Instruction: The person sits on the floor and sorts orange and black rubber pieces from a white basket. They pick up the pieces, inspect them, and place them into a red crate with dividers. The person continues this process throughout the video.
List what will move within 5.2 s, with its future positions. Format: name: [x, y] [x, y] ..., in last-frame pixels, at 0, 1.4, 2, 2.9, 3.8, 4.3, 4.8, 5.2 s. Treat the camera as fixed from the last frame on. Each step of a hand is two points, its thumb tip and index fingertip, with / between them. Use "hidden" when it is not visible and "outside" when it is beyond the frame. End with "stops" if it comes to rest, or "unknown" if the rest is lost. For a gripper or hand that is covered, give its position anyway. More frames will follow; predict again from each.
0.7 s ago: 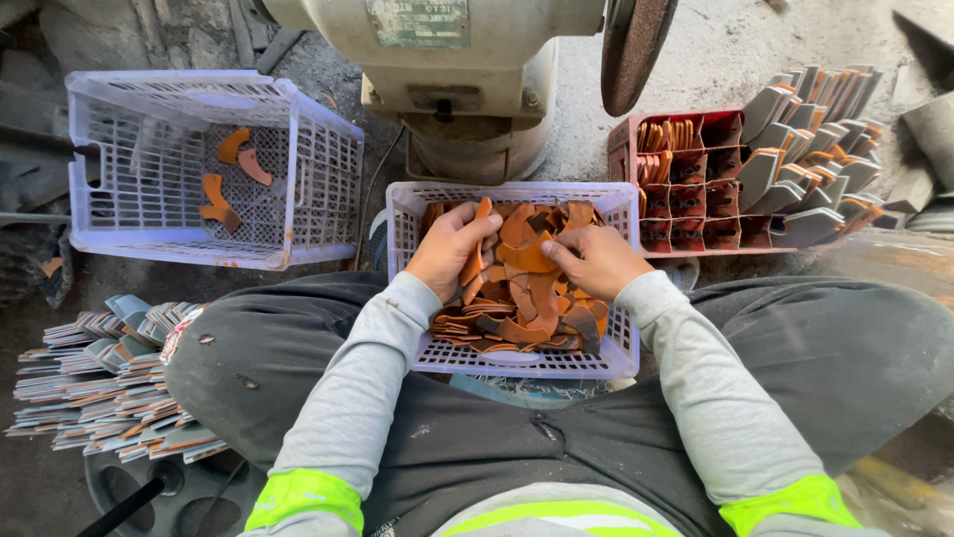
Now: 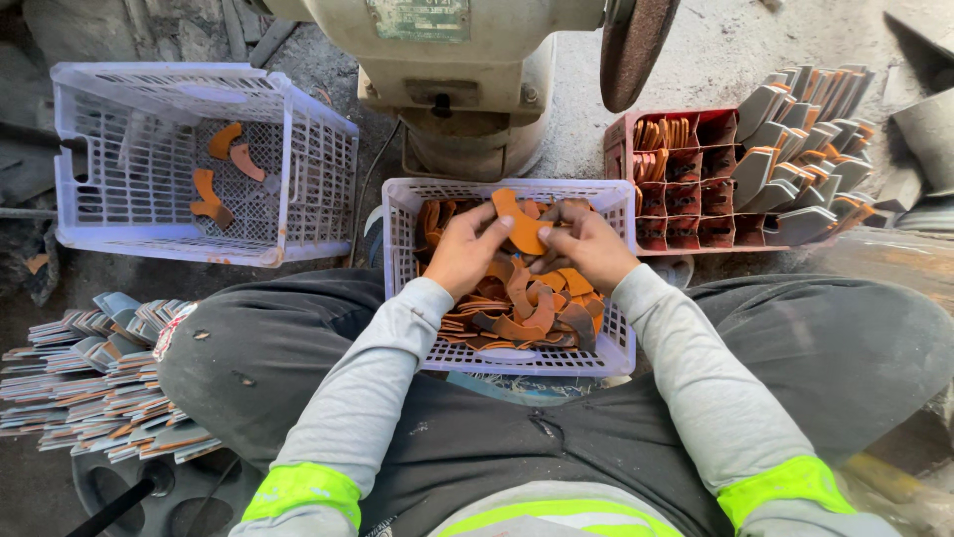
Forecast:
stack of curved orange rubber pieces: [517, 222] [497, 236] [487, 254] [482, 234] [475, 231] [470, 224] [472, 226] [477, 227]
stack of curved orange rubber pieces: hidden [548, 254] [551, 251] [519, 227] [515, 226] [532, 215] stops
left hand: [511, 222]/[519, 215] [518, 246]/[510, 239] [514, 234]/[519, 240] [494, 201]/[500, 193] [491, 201]/[505, 180] [491, 194]/[493, 188] [492, 197]/[492, 192] [496, 198]/[500, 193]
right hand: [546, 232]/[536, 226] [577, 253]/[587, 231] [547, 245]/[541, 227] [524, 254]/[513, 199] [519, 272]/[534, 225] [562, 224]/[552, 212] [596, 184]/[595, 186] [546, 227]/[537, 204]

